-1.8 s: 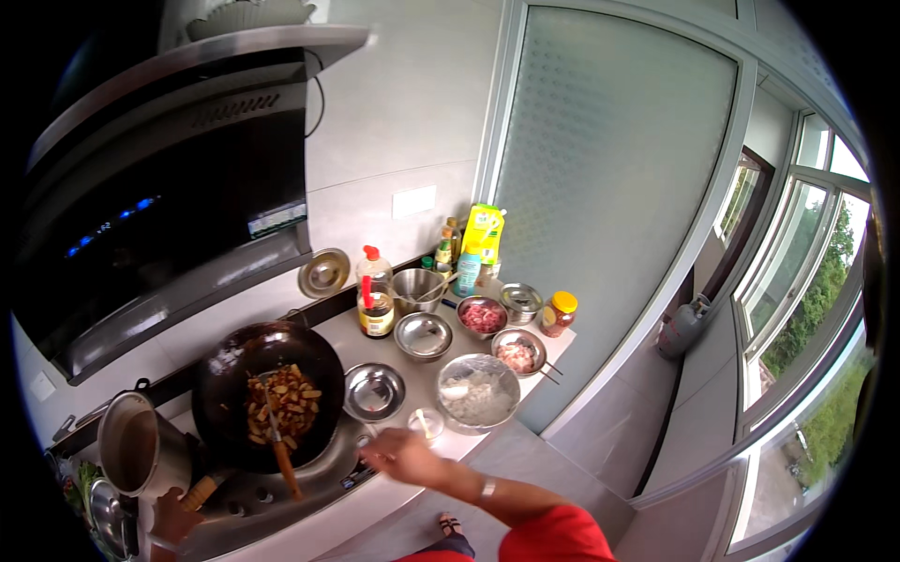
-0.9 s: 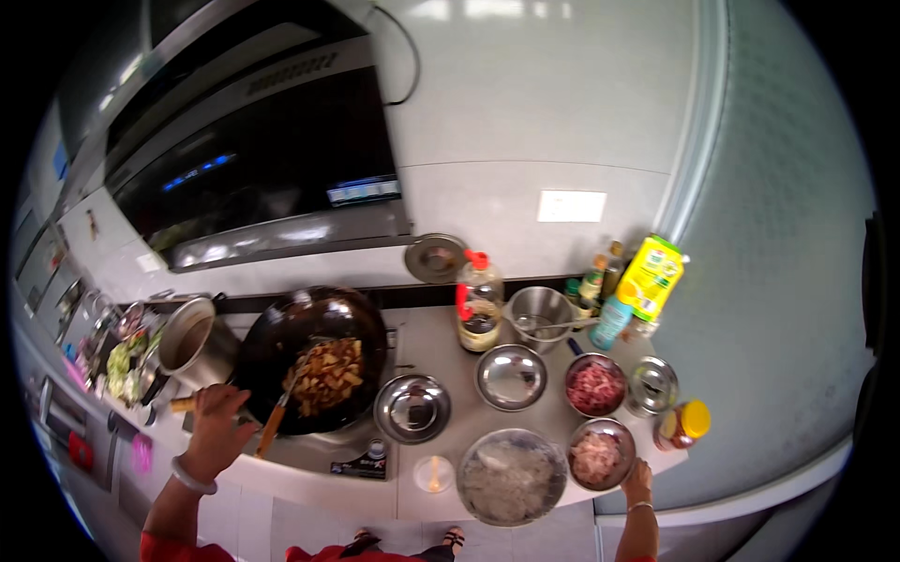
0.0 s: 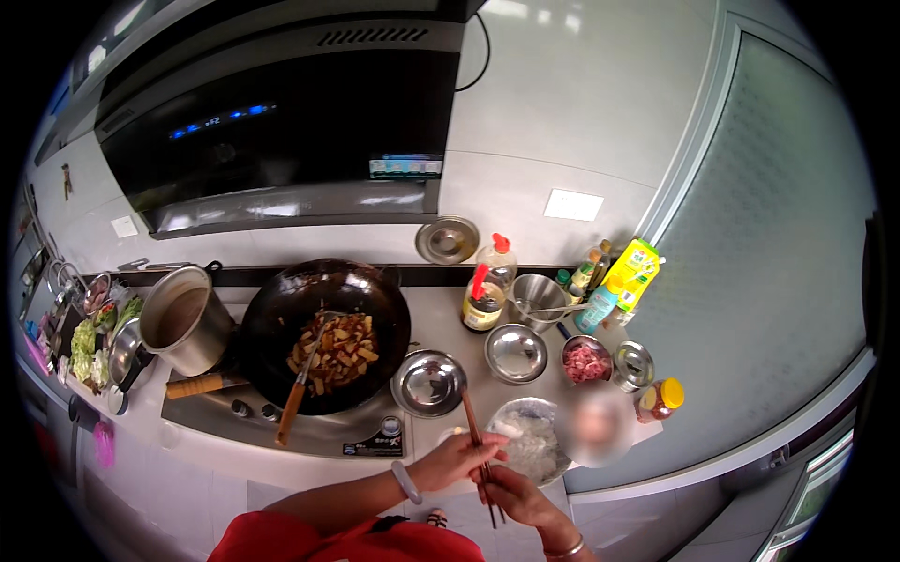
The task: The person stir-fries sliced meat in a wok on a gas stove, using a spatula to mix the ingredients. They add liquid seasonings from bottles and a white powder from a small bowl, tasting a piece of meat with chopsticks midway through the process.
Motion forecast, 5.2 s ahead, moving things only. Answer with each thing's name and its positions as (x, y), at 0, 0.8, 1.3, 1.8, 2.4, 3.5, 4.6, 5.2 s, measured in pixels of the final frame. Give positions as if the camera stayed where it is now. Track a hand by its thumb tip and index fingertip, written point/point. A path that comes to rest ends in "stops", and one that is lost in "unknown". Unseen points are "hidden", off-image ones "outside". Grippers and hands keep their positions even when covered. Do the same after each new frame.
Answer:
pair of brown wooden chopsticks: (482, 458) (405, 454) (368, 327) (367, 327) (366, 323) (376, 332) (382, 334) (372, 341)
left hand: (494, 445)/(507, 442) (377, 469)/(382, 449) (280, 502)/(286, 494) (254, 504)/(258, 497) stops
right hand: (487, 487)/(477, 483) (438, 423)/(448, 433) (394, 304)/(403, 316) (387, 309)/(398, 318) (388, 302)/(400, 311) (399, 312)/(406, 326) (411, 314)/(417, 327) (412, 335)/(414, 339)

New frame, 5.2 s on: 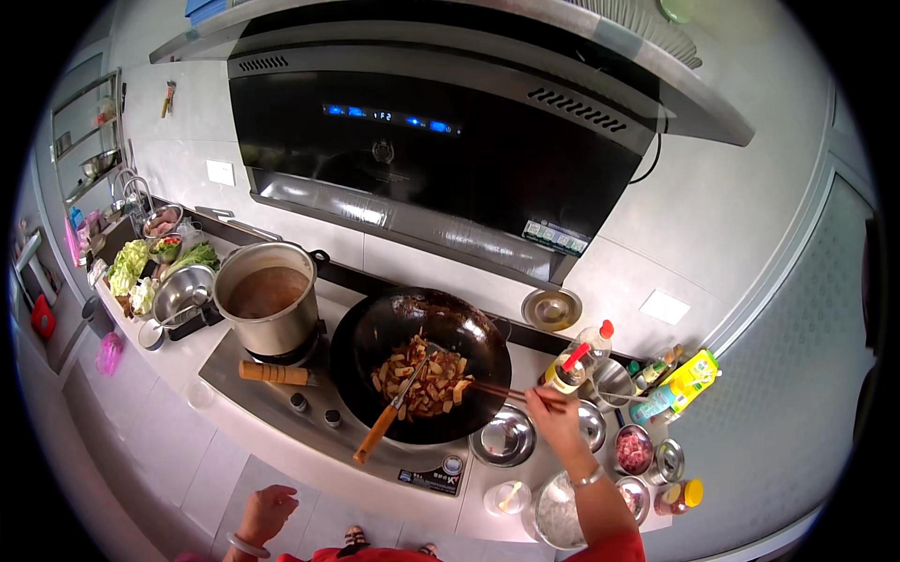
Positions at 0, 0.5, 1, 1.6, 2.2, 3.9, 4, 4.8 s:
pair of brown wooden chopsticks: (516, 396) (613, 489) (620, 551) outside hidden hidden hidden hidden
piece of stir-fried food: (460, 391) (507, 482) (516, 553) hidden hidden hidden hidden hidden
left hand: (296, 503)/(293, 495) (354, 519)/(353, 510) (380, 525)/(380, 517) (399, 540)/(399, 529) (442, 558)/(450, 552) outside outside outside
right hand: (529, 394)/(528, 397) (679, 484)/(673, 483) (709, 525)/(693, 533) outside unknown

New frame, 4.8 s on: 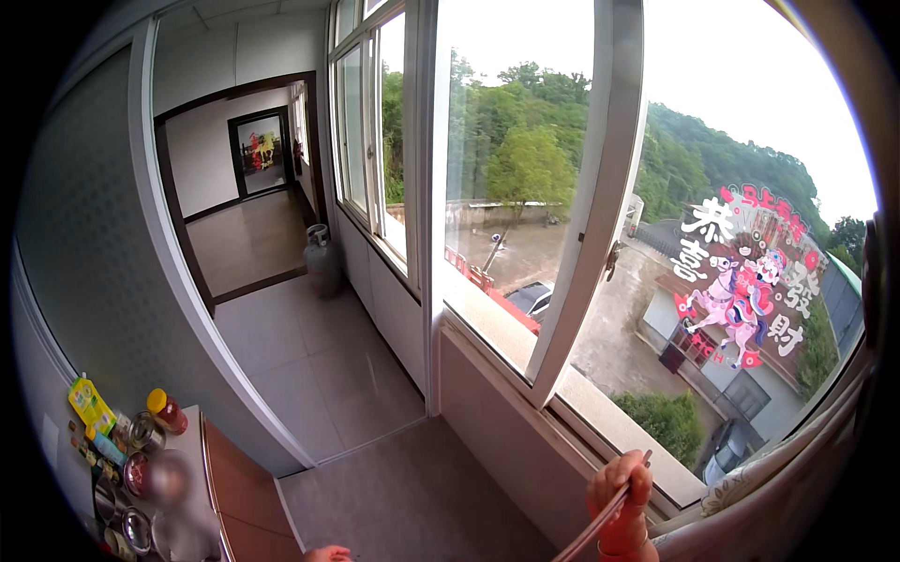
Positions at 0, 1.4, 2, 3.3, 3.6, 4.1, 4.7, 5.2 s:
pair of brown wooden chopsticks: (596, 523) (346, 490) (217, 460) (163, 475) hidden hidden hidden hidden
left hand: outside/(348, 551) outside outside outside outside unknown
right hand: (646, 465)/(619, 485) (346, 439)/(341, 463) (203, 449)/(206, 444) (138, 475)/(141, 475) (156, 533)/(156, 533) outside unknown

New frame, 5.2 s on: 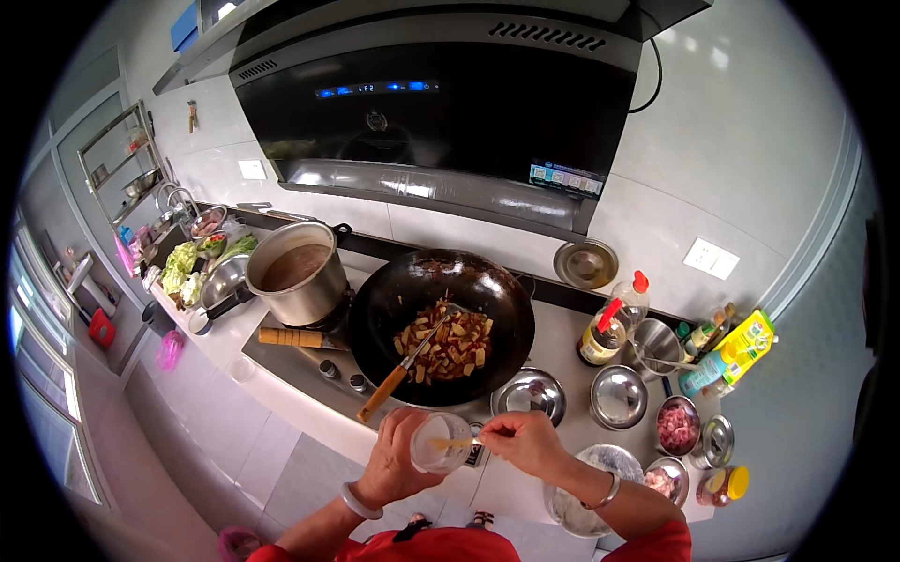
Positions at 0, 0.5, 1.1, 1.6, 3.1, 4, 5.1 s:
small clear plastic cup of white powder: (440, 443) (431, 427) (434, 466) (463, 484) (496, 451) (491, 467) (518, 467)
small cream-colored spoon: (457, 443) (482, 357) (500, 316) (486, 321) (519, 441) (521, 422) (523, 468)
metal spatula with wooden handle: (402, 368) (402, 368) (402, 368) (402, 368) (402, 368) (402, 368) (427, 306)
left hand: (445, 466)/(429, 416) (449, 456)/(411, 406) (452, 491)/(419, 442) (473, 513)/(457, 460) (500, 477)/(489, 429) (499, 492)/(481, 449) (311, 382)/(297, 339)
right hand: (484, 437)/(485, 436) (513, 353)/(512, 354) (518, 317)/(517, 321) (499, 322)/(500, 322) (547, 431)/(545, 434) (547, 412)/(546, 415) (430, 315)/(432, 312)

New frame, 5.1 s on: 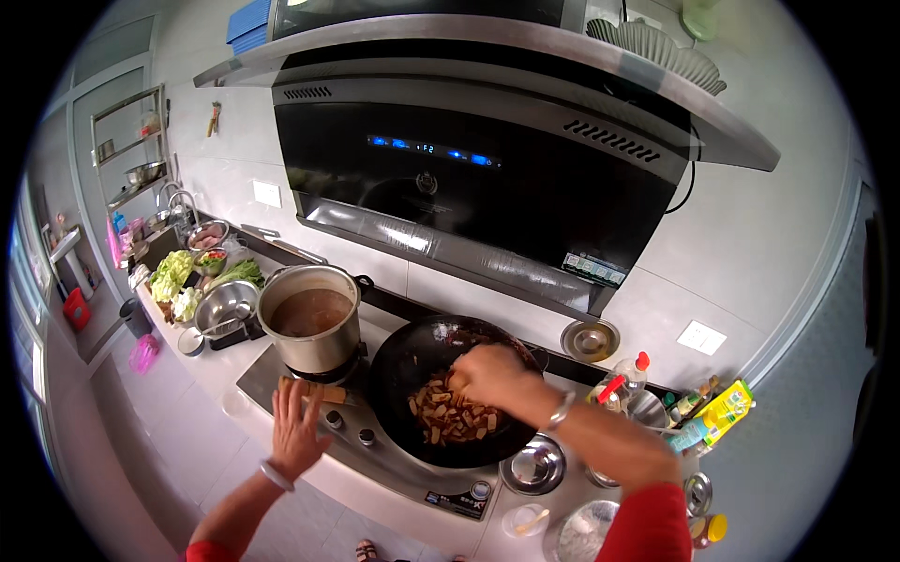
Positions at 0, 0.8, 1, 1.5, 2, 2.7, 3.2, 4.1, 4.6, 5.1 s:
metal spatula with wooden handle: (458, 377) (485, 400) (518, 388) (516, 426) (523, 403) (477, 382) (505, 397) (498, 408) (540, 402) (481, 386)
left hand: (328, 437)/(320, 395) (307, 407)/(303, 394) (311, 409)/(306, 395) (316, 408)/(314, 400) (312, 399)/(315, 394) (308, 404)/(309, 400) (306, 399)/(309, 393) (310, 395)/(313, 389) stops
right hand: (463, 386)/(463, 383) (478, 406)/(487, 399) (516, 377)/(524, 391) (539, 409)/(535, 426) (531, 366)/(540, 395) (467, 373)/(480, 379) (522, 388)/(519, 395) (524, 404)/(518, 408) (548, 373)/(554, 389) (480, 392)/(485, 386)

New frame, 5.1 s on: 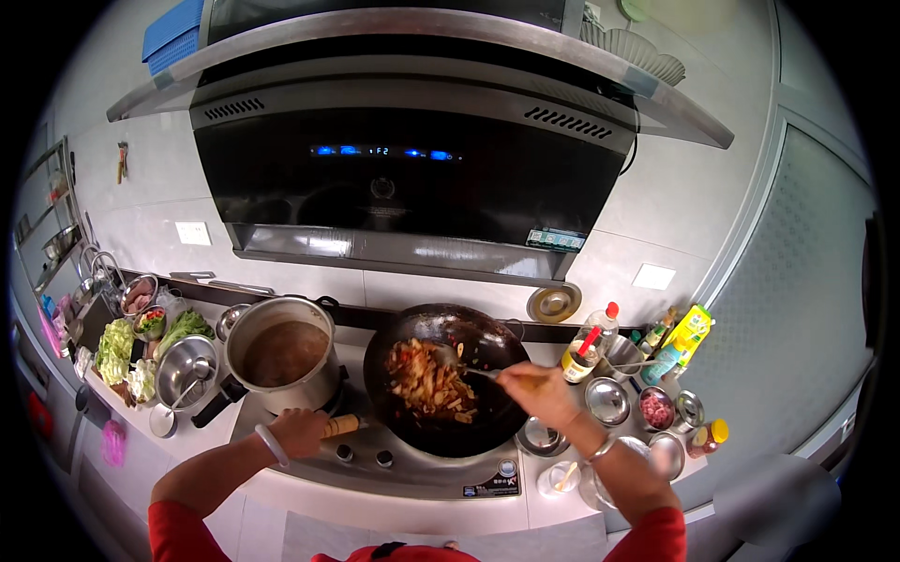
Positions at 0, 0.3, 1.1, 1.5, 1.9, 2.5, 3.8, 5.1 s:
metal spatula with wooden handle: (499, 375) (559, 379) (536, 347) (518, 349) (510, 402) (559, 374) (496, 386) (514, 409)
right hand: (505, 381)/(505, 374) (562, 356)/(567, 367) (536, 341)/(540, 342) (525, 331)/(532, 340) (536, 372)/(529, 390) (568, 340)/(572, 360) (488, 383)/(491, 383) (543, 377)/(539, 397)

